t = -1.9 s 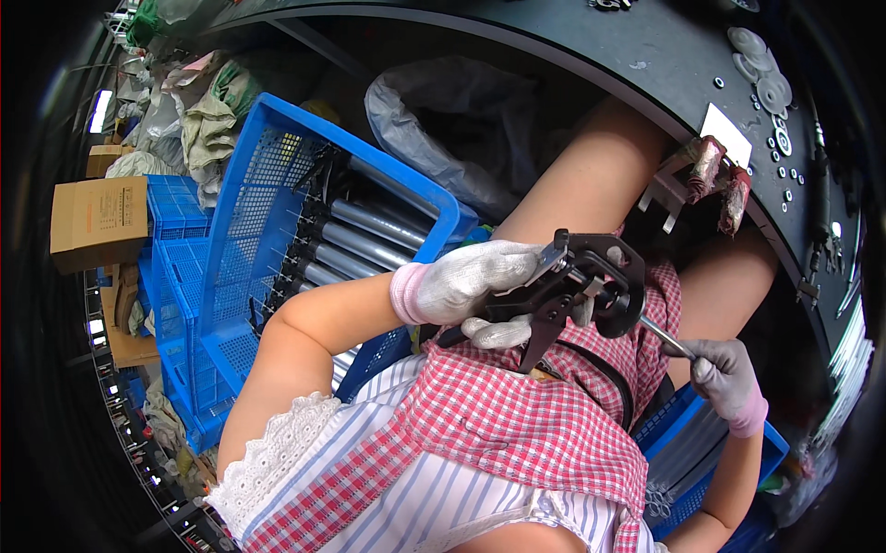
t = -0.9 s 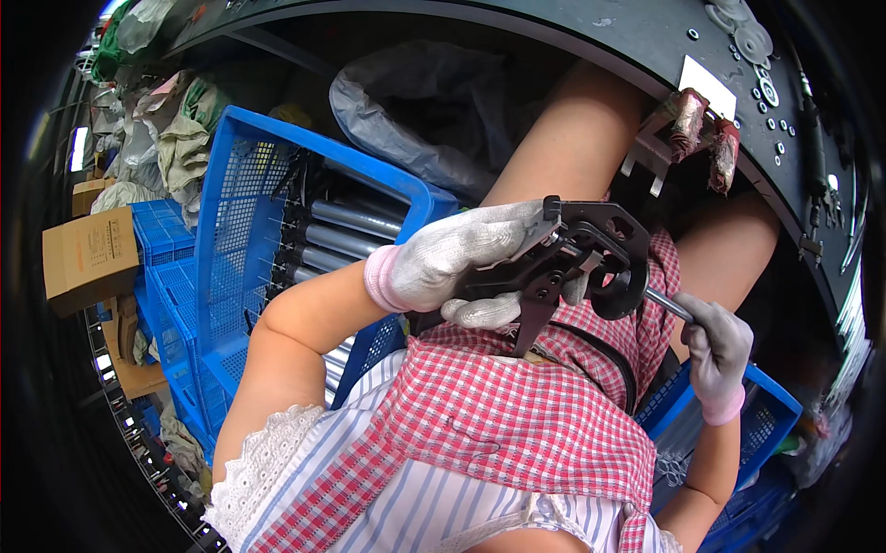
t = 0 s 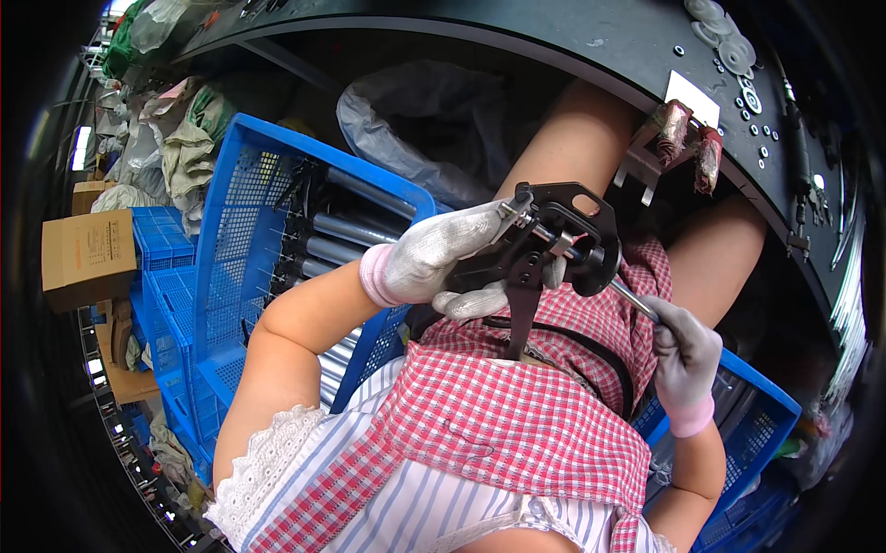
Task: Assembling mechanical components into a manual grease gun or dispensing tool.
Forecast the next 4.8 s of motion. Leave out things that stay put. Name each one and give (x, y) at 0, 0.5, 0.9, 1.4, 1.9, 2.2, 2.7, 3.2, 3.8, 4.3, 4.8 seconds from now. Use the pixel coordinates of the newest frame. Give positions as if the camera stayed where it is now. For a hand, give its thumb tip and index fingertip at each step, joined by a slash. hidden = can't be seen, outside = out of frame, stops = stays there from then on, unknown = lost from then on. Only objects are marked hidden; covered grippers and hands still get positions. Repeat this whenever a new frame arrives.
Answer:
black dispensing gun handle frame: (543, 249) (540, 240) (532, 240) (547, 240) (567, 296) (545, 249) (538, 220) (644, 248) (796, 410) (716, 242) (651, 191)
long steel rod: (620, 288) (612, 295) (611, 291) (615, 297) (585, 261) (536, 222) (493, 225) (477, 183) (656, 231) (706, 183) (673, 153)
left hand: (488, 208)/(567, 242) (472, 200)/(549, 248) (453, 225)/(541, 251) (509, 213)/(564, 269) (547, 285)/(611, 326) (534, 212)/(579, 286) (469, 219)/(560, 222) (583, 235)/(648, 236) (783, 379)/(802, 370) (684, 180)/(715, 201) (619, 171)/(642, 190)
right hand: (642, 332)/(642, 302) (640, 329)/(624, 311) (647, 320)/(642, 285) (639, 334)/(614, 332) (649, 320)/(643, 326) (665, 314)/(653, 294) (734, 292)/(738, 282) (688, 262)/(724, 169) unknown

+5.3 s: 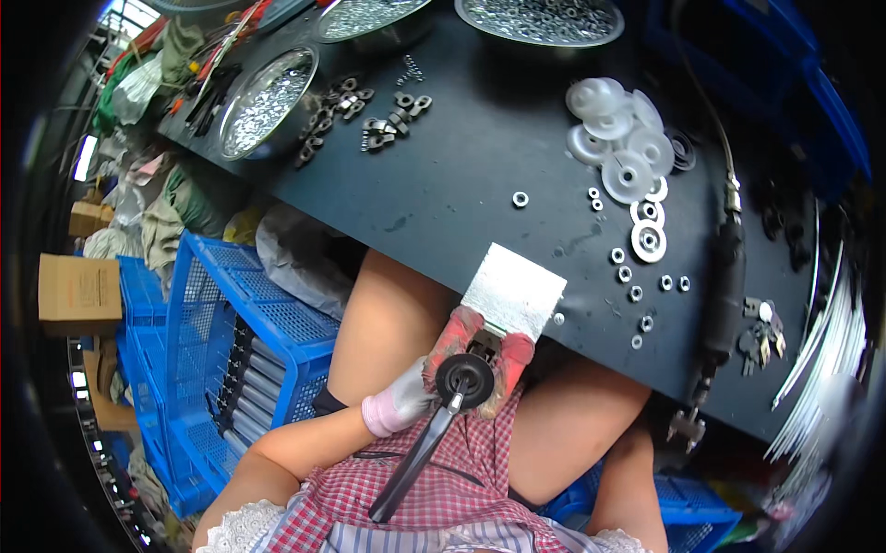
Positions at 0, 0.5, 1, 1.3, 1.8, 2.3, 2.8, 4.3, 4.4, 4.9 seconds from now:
black ribbed round cap: hidden hidden hidden (622, 498) (707, 168) (730, 207) (531, 425) (491, 372) stops
black disc with holes: (681, 152) (681, 152) (681, 152) (681, 152) (694, 155) (706, 159) hidden (504, 370) (489, 383) (479, 374)
small coil spring: (411, 66) (411, 66) (430, 163) (447, 243) (474, 383) (488, 369) (458, 378) (458, 378) (458, 378) hidden
left hand: (465, 388)/(480, 371) (428, 347)/(436, 336) (424, 59)/(429, 57) (504, 194)/(521, 177) (484, 378)/(488, 366) (500, 395)/(520, 316) (489, 386)/(506, 337) (518, 393)/(510, 316) (518, 391)/(510, 316) (529, 393)/(506, 312)
right hand: (581, 396)/(588, 376) (584, 386)/(590, 367) (627, 448)/(648, 428) (600, 489)/(625, 480) (715, 174)/(691, 125) (704, 184)/(718, 154) (550, 396)/(553, 349) (534, 400)/(502, 367) (519, 415)/(482, 382) (514, 403)/(504, 396)

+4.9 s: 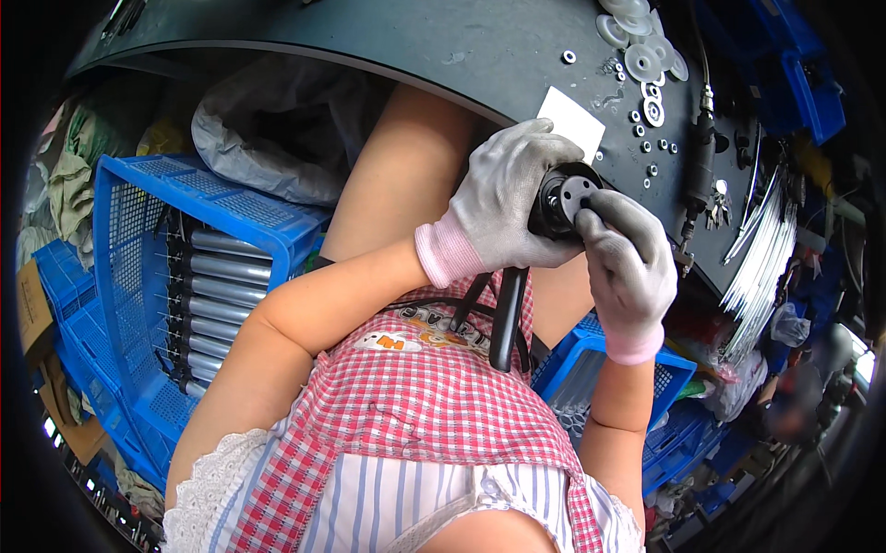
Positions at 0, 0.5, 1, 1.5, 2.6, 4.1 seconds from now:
black dispensing gun handle frame: (515, 281) (515, 281) (515, 281) (515, 281) (523, 247) (520, 280)
long steel rod: (572, 209) (572, 209) (572, 209) (572, 209) (549, 195) hidden
black pneumatic screwdriver: (700, 163) (700, 163) (700, 163) (700, 163) (700, 163) (735, 260)
left hand: (573, 227)/(576, 150) (578, 229)/(576, 149) (575, 230)/(577, 152) (470, 170)/(476, 136) (487, 193)/(490, 191) (572, 285)/(592, 125)
right hand: (583, 231)/(587, 221) (590, 262)/(576, 209) (577, 258)/(569, 217) (551, 275)/(574, 229) (482, 249)/(490, 239) (774, 336)/(768, 280)

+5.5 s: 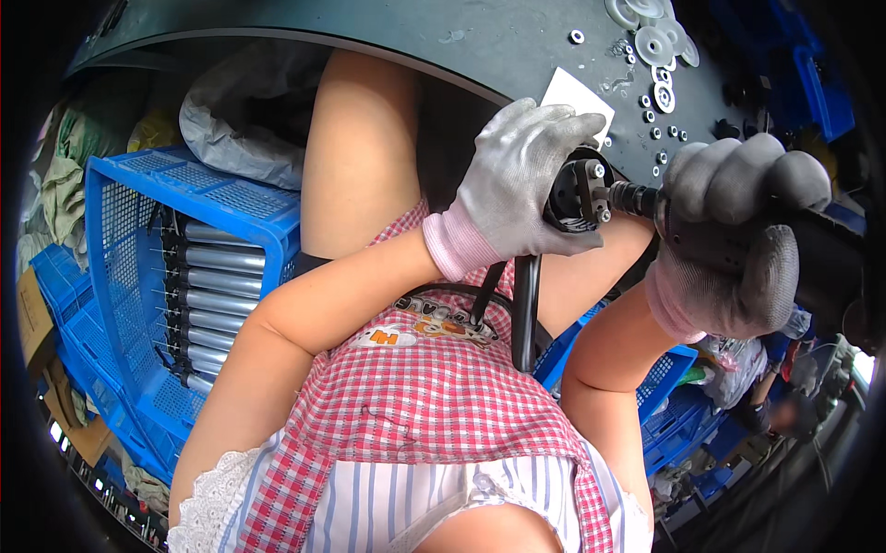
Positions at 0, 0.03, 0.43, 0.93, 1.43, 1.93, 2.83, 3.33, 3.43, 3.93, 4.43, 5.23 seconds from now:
black dispensing gun handle frame: (527, 270) (527, 270) (527, 270) (527, 270) (527, 270) (527, 270) (527, 270) (534, 227) (539, 228) (562, 276) stops
long steel rod: hidden hidden hidden hidden hidden hidden (540, 169) (521, 151) (523, 156) (558, 169) (583, 171) (585, 190)
black ribbed round cap: (574, 194) (574, 192) (579, 183) (579, 184) (580, 186) (577, 184) (539, 167) (540, 157) (538, 160) (546, 171) (565, 183) (560, 184)
black disc with holes: (568, 195) (568, 195) (568, 196) (568, 196) (568, 197) (551, 181) (538, 168) (543, 160) (544, 165) (571, 193) stops
black pneumatic screwdriver: (761, 249) (760, 248) (753, 244) (751, 226) (758, 226) (750, 244) (708, 152) (707, 171) stops
small steel nut: (649, 116) (649, 116) (649, 116) (649, 116) (649, 116) (649, 116) (649, 116) (649, 116) (649, 116) (649, 116) (645, 110) (592, 194)
left hand: (583, 229)/(599, 120) (584, 229)/(599, 121) (586, 223)/(593, 129) (583, 220)/(594, 145) (592, 223)/(596, 147) (585, 216)/(591, 144) (471, 171)/(464, 125) (475, 172)/(473, 165) (476, 169)/(473, 161) (431, 150)/(436, 120) (580, 189)/(586, 179) (573, 220)/(600, 149)
right hand: (772, 285)/(794, 164) (774, 271)/(787, 150) (771, 242)/(769, 104) (795, 242)/(795, 88) (795, 233)/(756, 104) (798, 275)/(769, 154) (693, 149)/(715, 154) (472, 209)/(474, 207) (486, 199)/(483, 209) (571, 215)/(573, 199) (641, 117)/(654, 116) (594, 209)/(606, 187)

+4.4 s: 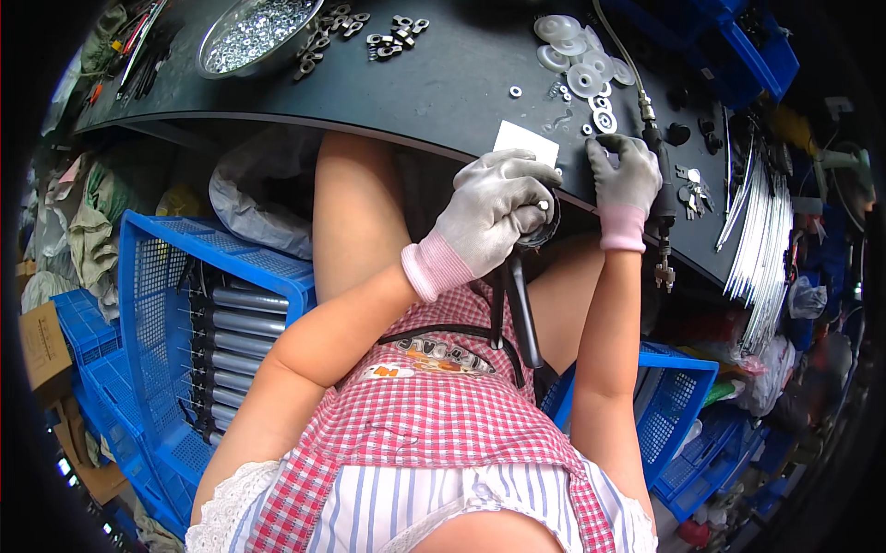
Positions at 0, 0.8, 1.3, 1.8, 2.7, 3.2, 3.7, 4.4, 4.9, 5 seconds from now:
small steel nut: (592, 141) (535, 213) (535, 213) (542, 214) (535, 214) stops
small steel nut: (515, 91) (515, 91) (515, 91) (515, 91) (515, 91) (515, 91) (515, 91) (514, 97) (538, 212) (536, 214)
left hand: (538, 219)/(541, 209) (538, 247)/(543, 179) (541, 246)/(541, 181) (534, 248)/(542, 178) (536, 245)/(539, 179) (533, 246)/(539, 179) (532, 247)/(540, 179) (530, 254)/(538, 188) (535, 248)/(538, 186) (534, 247)/(539, 186)
right hand: (592, 148)/(604, 145) (546, 228)/(549, 207) (535, 225)/(539, 202) (537, 221)/(537, 202) (538, 219)/(533, 203) (535, 224)/(535, 200) (533, 224)/(539, 201) (519, 107)/(521, 89) (550, 224)/(550, 204) (549, 226)/(546, 204)

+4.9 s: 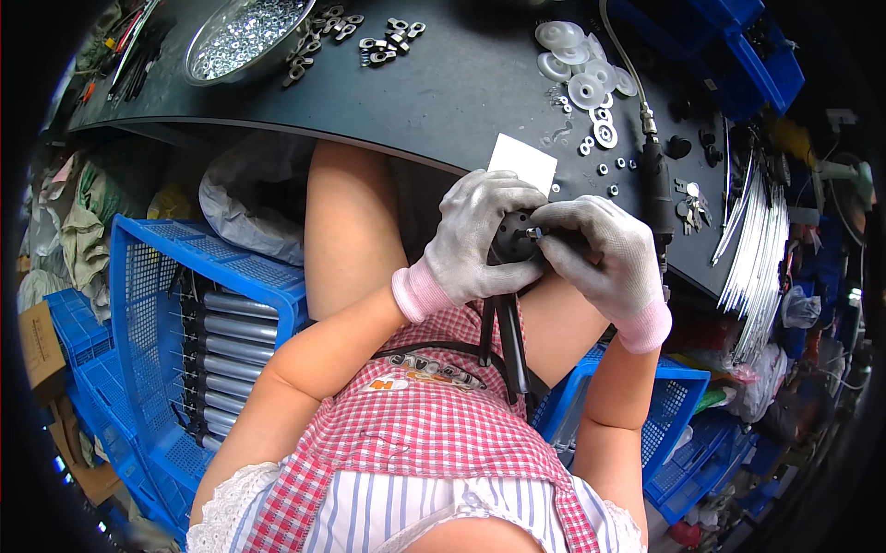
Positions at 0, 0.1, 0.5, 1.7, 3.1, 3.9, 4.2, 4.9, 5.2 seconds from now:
large metal washer: (605, 134) (605, 134) (605, 134) (605, 134) (605, 134) (605, 134) (600, 132) (636, 148) (550, 230)
left hand: (531, 265)/(536, 203) (530, 264)/(537, 203) (529, 264)/(536, 202) (528, 267)/(534, 190) (530, 269)/(531, 180) (515, 270)/(517, 190) (516, 270)/(518, 192) (531, 245)/(521, 226) (525, 249)/(524, 220)
right hand: (547, 244)/(548, 223) (546, 246)/(544, 224) (544, 247)/(535, 219) (598, 255)/(560, 207) (637, 297)/(543, 222) (627, 171)/(613, 167) (604, 133)/(617, 124) (638, 146)/(640, 150) (563, 211)/(557, 198)

